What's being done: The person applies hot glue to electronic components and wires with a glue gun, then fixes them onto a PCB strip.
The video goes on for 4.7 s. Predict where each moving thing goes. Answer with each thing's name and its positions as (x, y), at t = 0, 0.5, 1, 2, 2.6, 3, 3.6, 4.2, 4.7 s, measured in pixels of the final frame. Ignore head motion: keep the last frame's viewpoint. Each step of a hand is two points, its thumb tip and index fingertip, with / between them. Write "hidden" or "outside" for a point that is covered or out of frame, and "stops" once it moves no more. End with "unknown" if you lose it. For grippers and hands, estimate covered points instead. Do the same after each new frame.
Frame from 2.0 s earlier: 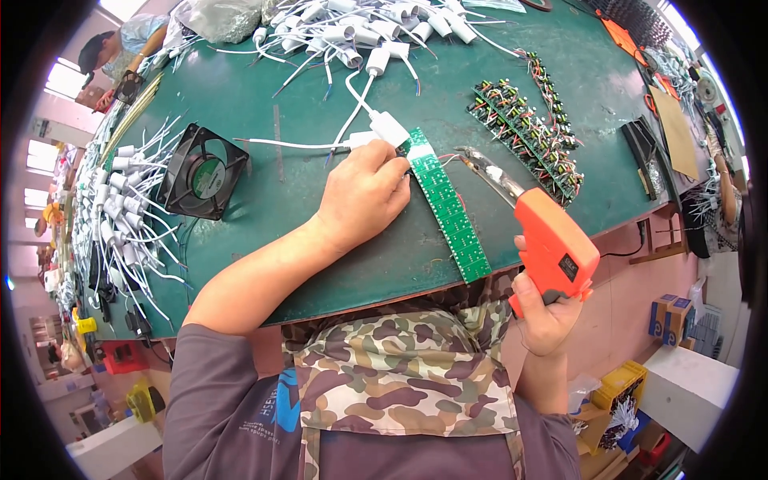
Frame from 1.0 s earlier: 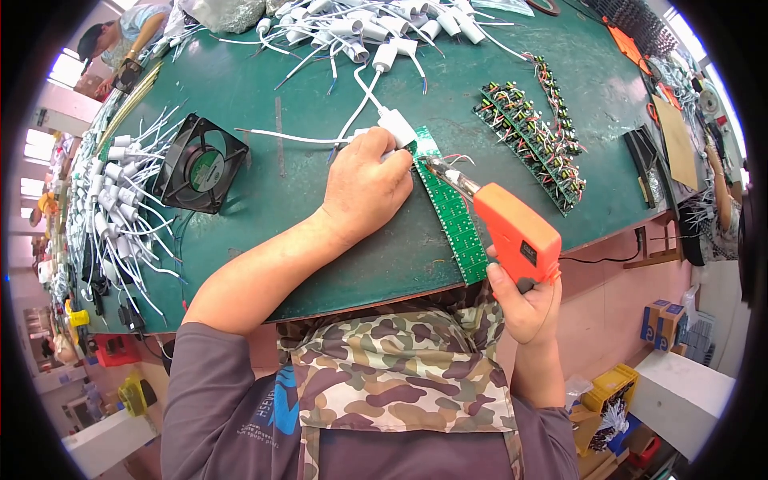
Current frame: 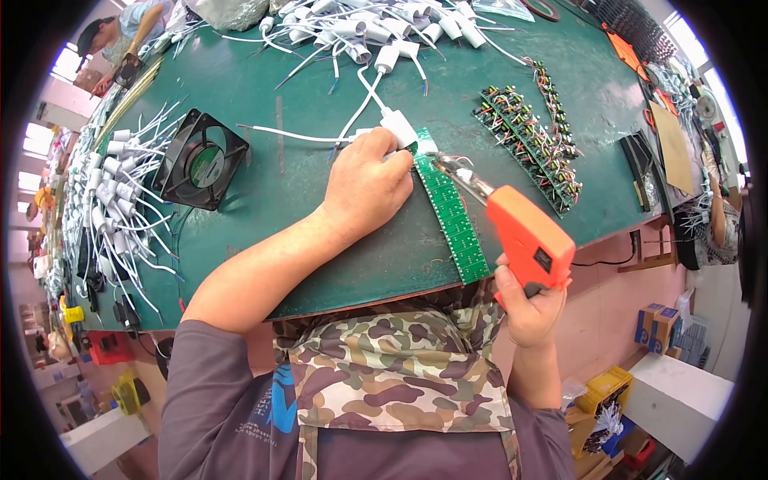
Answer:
orange soldering/glue gun: (521, 228) (525, 228) (527, 227) (528, 231) (518, 231) (510, 228) (503, 224) (504, 224) (524, 227)
white plastic housing with cable: (346, 139) (345, 140) (342, 142) (343, 143) (356, 137) (358, 134) stops
right hand: (495, 277)/(506, 249) (502, 274)/(521, 236) (503, 274)/(521, 240) (506, 274)/(524, 242) (500, 275)/(515, 243) (494, 273)/(505, 239) (491, 269)/(500, 236) (490, 270)/(499, 241) (508, 273)/(520, 233)

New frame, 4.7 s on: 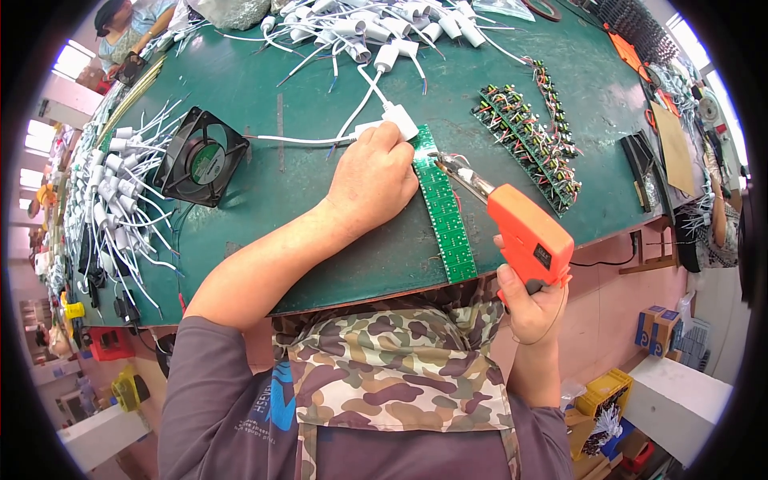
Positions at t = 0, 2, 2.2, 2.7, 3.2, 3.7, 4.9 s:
orange soldering/glue gun: (521, 226) (605, 248) (599, 244) (588, 248) (584, 201) (554, 211) (555, 199)
white plastic housing with cable: hidden hidden hidden (378, 21) (468, 203) (464, 228) (449, 233)
left hand: (403, 165)/(400, 163) (362, 44)/(381, 27) (336, 33)/(352, 7) (371, 35)/(380, 12) (487, 231)/(488, 195) (481, 256)/(480, 231) (460, 258)/(473, 219)
right hand: (505, 272)/(517, 232) (575, 277)/(592, 250) (569, 275)/(586, 249) (563, 282)/(579, 252) (508, 239)/(551, 194) (497, 233)/(553, 199) (491, 236)/(505, 216)

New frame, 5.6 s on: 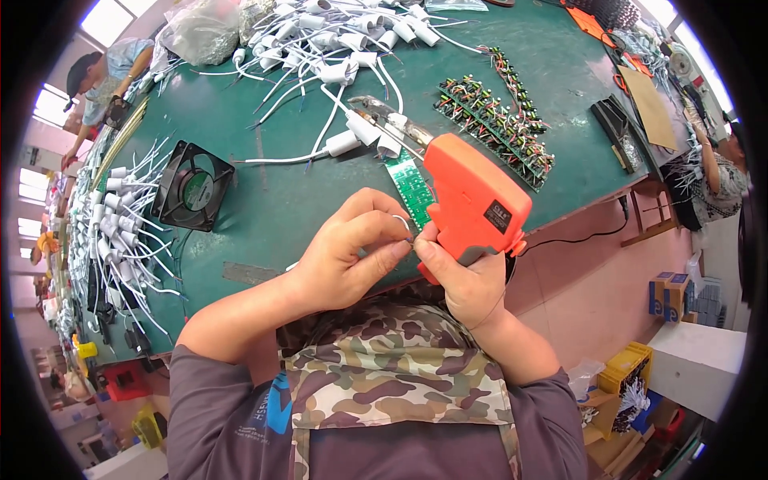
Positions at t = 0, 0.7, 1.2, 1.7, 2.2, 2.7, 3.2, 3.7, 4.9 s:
orange soldering/glue gun: (467, 186) (519, 226) (489, 226) (486, 227) (505, 228) (506, 229) (506, 232) (503, 231) (484, 234)
white plastic housing with cable: (390, 226) (302, 195) (304, 194) (305, 193) (305, 195) (305, 194) (297, 197) (293, 210) hidden
left hand: (402, 252)/(404, 239) (377, 180)/(376, 174) (377, 181)/(379, 175) (377, 186)/(375, 180) (377, 182)/(379, 175) (377, 183)/(377, 178) (379, 182)/(378, 174) (382, 177)/(379, 173) unknown
right hand: (422, 248)/(431, 212) (494, 272)/(501, 233) (474, 268)/(477, 242) (472, 272)/(476, 248) (484, 270)/(490, 238) (490, 276)/(497, 232) (490, 278)/(496, 236) (484, 273)/(490, 249) (471, 274)/(476, 252)

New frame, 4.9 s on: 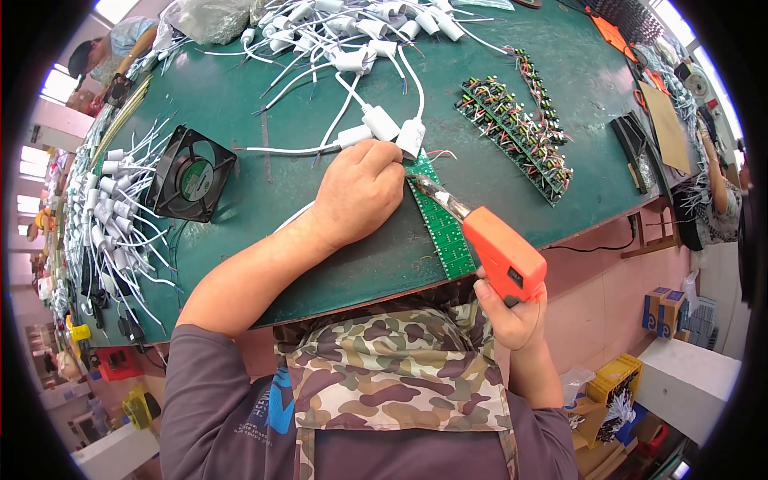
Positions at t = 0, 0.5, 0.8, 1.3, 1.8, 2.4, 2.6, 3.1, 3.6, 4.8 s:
orange soldering/glue gun: (497, 246) (533, 247) (506, 245) (502, 245) (524, 246) (504, 246) (501, 246) (519, 247) (509, 246) (525, 249)
right hand: (481, 286)/(487, 263) (503, 287)/(513, 256) (487, 286)/(493, 259) (483, 288)/(490, 263) (497, 287)/(507, 254) (484, 287)/(489, 262) (482, 287)/(488, 264) (493, 288)/(499, 258) (487, 287)/(495, 257) (496, 289)/(505, 258)

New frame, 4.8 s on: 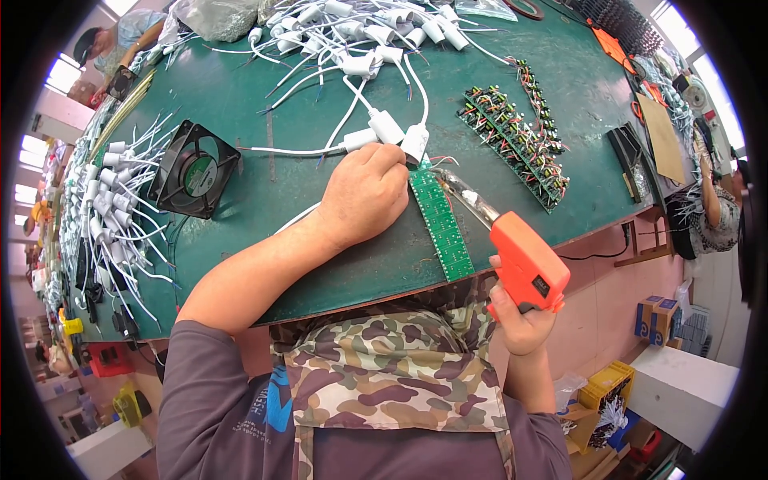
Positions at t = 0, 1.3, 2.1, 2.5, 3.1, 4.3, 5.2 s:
orange soldering/glue gun: (522, 253) (522, 253) (533, 253) (554, 253) (557, 254) (535, 255) (505, 259)
white plastic housing with cable: (314, 206) hidden hidden (324, 183) stops
white plastic housing with cable: (356, 66) (356, 66) (356, 66) (359, 64) (389, 164) hidden (313, 221)
right hand: (493, 292)/(502, 262) (493, 293)/(504, 259) (502, 294)/(515, 258) (519, 291)/(536, 253) (522, 289)/(540, 254) (503, 294)/(519, 259) (487, 297)/(494, 270)

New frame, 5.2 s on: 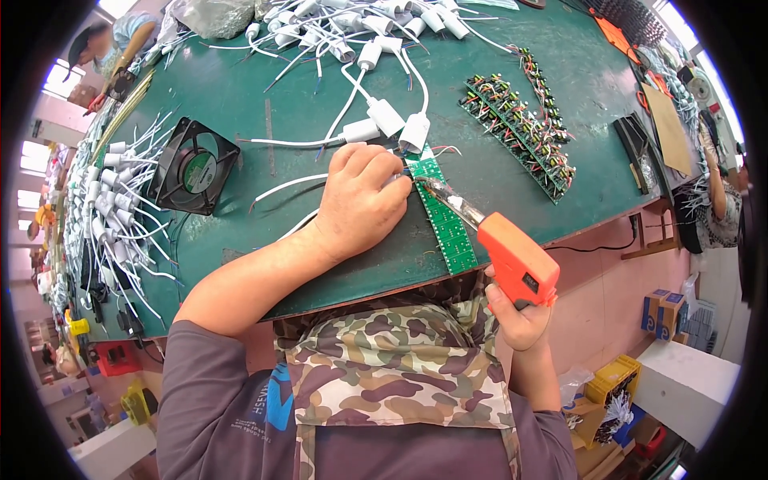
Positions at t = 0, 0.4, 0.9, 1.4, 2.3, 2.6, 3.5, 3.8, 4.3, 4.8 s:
orange soldering/glue gun: (510, 251) (510, 252) (510, 252) (526, 254) (520, 254) (521, 252) (521, 251) (520, 251) (520, 251) (511, 252)

